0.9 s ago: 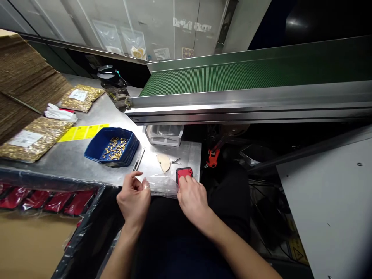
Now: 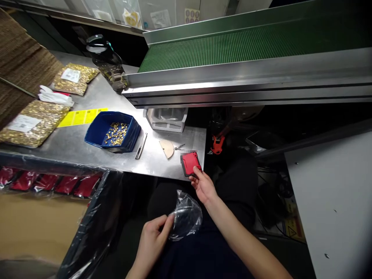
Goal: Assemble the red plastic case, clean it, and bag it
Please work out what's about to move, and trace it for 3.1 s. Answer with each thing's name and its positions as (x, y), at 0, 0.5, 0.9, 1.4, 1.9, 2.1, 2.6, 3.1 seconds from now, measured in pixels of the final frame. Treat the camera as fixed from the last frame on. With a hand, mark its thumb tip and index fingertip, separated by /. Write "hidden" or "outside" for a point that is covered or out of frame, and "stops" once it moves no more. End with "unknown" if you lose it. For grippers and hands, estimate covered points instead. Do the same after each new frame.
red plastic case: (191, 164) (203, 201) (210, 185) (205, 174) (208, 175) (207, 178) (195, 178) (193, 183)
clear plastic bag: (185, 216) (198, 187) (202, 172) (203, 167) (205, 169) (202, 171) (193, 174) (192, 177)
left hand: (174, 215)/(163, 234) (190, 186)/(183, 199) (199, 190)/(198, 196) (197, 188)/(200, 187) (195, 185)/(198, 184) (193, 183)/(197, 182) (185, 173)/(186, 180) (188, 177)/(185, 179)
right hand: (194, 165)/(193, 169) (212, 216)/(212, 218) (212, 194)/(214, 198) (212, 183)/(207, 178) (215, 186)/(209, 181) (216, 183)/(210, 181) (197, 188)/(197, 185) (199, 183)/(201, 186)

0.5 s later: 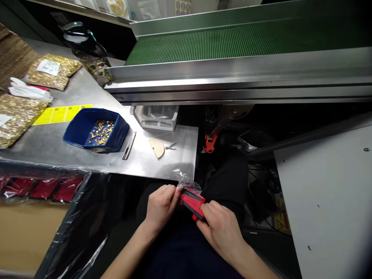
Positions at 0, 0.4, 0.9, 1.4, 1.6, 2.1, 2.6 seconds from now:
red plastic case: (192, 202) (200, 186) (195, 175) (197, 177) (196, 180) (184, 179) (183, 185)
clear plastic bag: (187, 188) (192, 173) (192, 168) (195, 170) (191, 172) (182, 175) (181, 178)
left hand: (179, 188)/(172, 202) (188, 192)/(187, 198) (187, 190)/(189, 188) (183, 186)/(186, 186) (182, 185)/(186, 183) (174, 175)/(175, 181) (177, 178)/(174, 181)
right hand: (201, 218)/(201, 220) (201, 195)/(203, 200) (201, 185)/(197, 179) (204, 187)/(199, 182) (206, 184)/(200, 182) (186, 190)/(186, 186) (188, 185)/(191, 188)

